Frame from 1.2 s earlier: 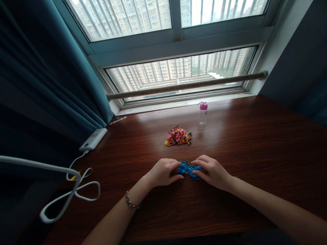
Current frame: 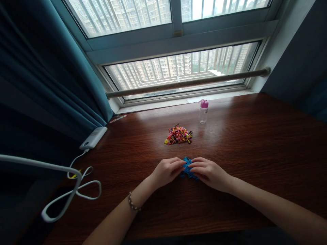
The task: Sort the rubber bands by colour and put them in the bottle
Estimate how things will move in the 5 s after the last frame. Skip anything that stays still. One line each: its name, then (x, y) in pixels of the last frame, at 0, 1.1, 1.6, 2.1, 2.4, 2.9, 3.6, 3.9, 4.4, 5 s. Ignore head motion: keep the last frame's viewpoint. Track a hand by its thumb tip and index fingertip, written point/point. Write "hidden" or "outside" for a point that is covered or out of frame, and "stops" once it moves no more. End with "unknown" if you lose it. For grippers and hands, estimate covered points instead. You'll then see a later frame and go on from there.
clear plastic bottle: (203, 116) (203, 116) (203, 116) (203, 116) (203, 116) (203, 116) (203, 116) (203, 115) (182, 154) (182, 155)
pink bottle cap: (204, 104) (204, 104) (204, 104) (204, 104) (204, 104) (204, 104) (204, 104) (209, 104) (201, 146) (202, 149)
left hand: (183, 169)/(187, 165) (183, 168)/(185, 156) (188, 183)/(191, 163) (184, 171)/(188, 164) (185, 177)/(191, 172) (188, 183)/(190, 183) (188, 184)/(189, 182) (184, 175)/(189, 172) (179, 164)/(173, 150) (179, 162)/(177, 160)
right hand: (196, 175)/(190, 175) (194, 179)/(189, 174) (195, 180)/(190, 165) (196, 171)/(191, 170) (197, 171)/(192, 172) (182, 149)/(181, 150) (201, 103)/(204, 98) (204, 106)/(207, 100) (198, 149)/(199, 147) (200, 156)/(198, 145)

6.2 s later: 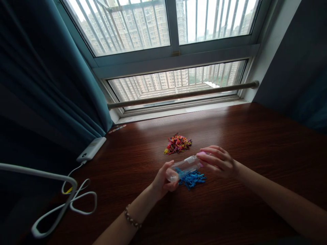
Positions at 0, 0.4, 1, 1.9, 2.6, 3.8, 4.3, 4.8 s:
clear plastic bottle: (183, 167) (165, 150) (172, 155) (181, 166) (205, 162) (204, 169) (202, 170) (202, 171)
pink bottle cap: (202, 159) (205, 130) (199, 146) stops
left hand: (173, 161)/(174, 185) (157, 154)/(169, 169) (176, 168)/(178, 162) (184, 176)/(180, 162) (186, 191)/(182, 170) (183, 178)/(187, 176) (189, 172)/(191, 171) (191, 174)/(191, 170)
right hand: (205, 166)/(200, 169) (204, 134)/(206, 125) (198, 150)/(197, 144) (198, 165)/(192, 143) (209, 170)/(203, 156) (209, 178)/(203, 164) (208, 180)/(202, 166) (206, 181)/(201, 167)

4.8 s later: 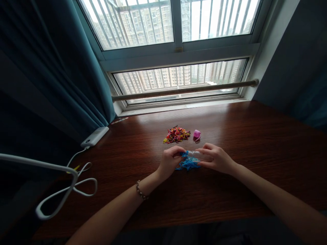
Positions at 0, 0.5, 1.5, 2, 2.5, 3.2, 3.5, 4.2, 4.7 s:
clear plastic bottle: (197, 157) (197, 156) (197, 156) (197, 155) (197, 155) (199, 153) (210, 140) (201, 148) (200, 153)
left hand: (186, 157)/(186, 153) (186, 156)/(185, 154) (185, 155)/(187, 153) (183, 153)/(187, 150) (183, 155)/(186, 154) (185, 157)/(187, 147) (185, 157)/(186, 148) (188, 164)/(190, 161) (184, 155)/(186, 153)
right hand: (200, 164)/(196, 152) (200, 164)/(196, 152) (200, 164)/(196, 152) (200, 163)/(197, 151) (200, 163)/(197, 152) (201, 161)/(197, 150) (213, 142)/(206, 138) (203, 155)/(200, 145) (201, 160)/(198, 149)

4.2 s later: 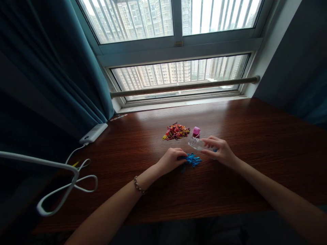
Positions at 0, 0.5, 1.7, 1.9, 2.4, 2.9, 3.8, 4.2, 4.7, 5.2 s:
clear plastic bottle: (201, 145) (200, 150) (199, 149) (199, 150) (199, 152) (199, 149) (163, 136) (163, 137) (166, 139) (169, 143)
bunch of blue rubber bands: (192, 160) (188, 155) (190, 154) (190, 154) (191, 155) (192, 149) (159, 143) (156, 143) (158, 143) (159, 146)
left hand: (188, 161)/(189, 158) (184, 151)/(186, 149) (184, 152)/(183, 144) (184, 150)/(183, 144) (185, 152)/(187, 150) (185, 151)/(183, 140) (165, 144)/(161, 134) (164, 144)/(161, 135) (165, 146)/(163, 136) (167, 148)/(166, 138)
right hand: (203, 151)/(200, 141) (201, 156)/(198, 145) (200, 157)/(197, 146) (200, 157)/(197, 146) (200, 158)/(196, 147) (201, 155)/(198, 145) (176, 171)/(186, 147) (184, 155)/(183, 155) (189, 162)/(190, 151) (185, 158)/(183, 157)

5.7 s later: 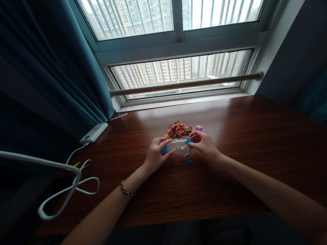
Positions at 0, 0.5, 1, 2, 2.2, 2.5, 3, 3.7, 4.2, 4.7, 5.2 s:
clear plastic bottle: (176, 145) (176, 145) (174, 141) (173, 142) (176, 146) (175, 143) (199, 124) (217, 121) stops
pink bottle cap: (199, 128) (199, 128) (199, 128) (199, 128) (199, 128) (199, 128) (199, 128) (199, 128) (199, 128) (200, 127) (205, 121)
bunch of blue rubber bands: (166, 148) (166, 148) (165, 146) (164, 147) (167, 149) (168, 147) (193, 131) (214, 129) stops
left hand: (172, 151)/(172, 140) (172, 151)/(172, 140) (172, 149)/(170, 138) (172, 150)/(171, 139) (174, 153)/(174, 141) (174, 152)/(172, 140) (176, 154)/(175, 140) (171, 152)/(174, 151) (169, 149)/(169, 152) (170, 149)/(169, 152) (167, 141)/(167, 143)
right hand: (188, 143)/(188, 139) (188, 142)/(187, 141) (192, 135)/(187, 134) (188, 138)/(190, 139) (187, 142)/(187, 141) (189, 138)/(188, 133) (197, 128)/(199, 120) (214, 121)/(219, 117) (211, 125)/(220, 115) (195, 141)/(191, 132) (192, 141)/(186, 138)

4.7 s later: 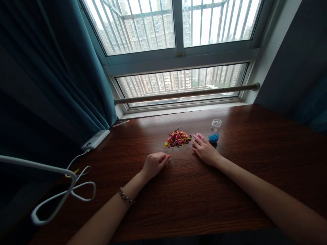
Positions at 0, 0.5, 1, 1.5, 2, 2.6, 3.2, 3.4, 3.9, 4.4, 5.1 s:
pink bottle cap: (199, 136) (203, 130) stops
small bunch of yellow rubber bands: (166, 144) (166, 144) (168, 145) (166, 142) (164, 142) (185, 163) (186, 167) stops
single yellow rubber band: hidden hidden hidden (181, 149) (183, 147) (181, 177) stops
left hand: (169, 157)/(168, 161) (166, 149)/(166, 151) (167, 146)/(166, 146) (166, 142)/(166, 144) (165, 141)/(165, 147) (180, 163)/(182, 162) (167, 145)/(172, 144) (167, 144)/(171, 138) (168, 145)/(170, 140) (167, 145)/(170, 141) (165, 143)/(166, 143)
right hand: (194, 149)/(191, 141) (191, 150)/(186, 147) (183, 149)/(181, 150) (183, 150)/(180, 151) (186, 146)/(185, 148) (190, 141)/(188, 141) (193, 140)/(188, 139) (192, 138)/(191, 138) stops

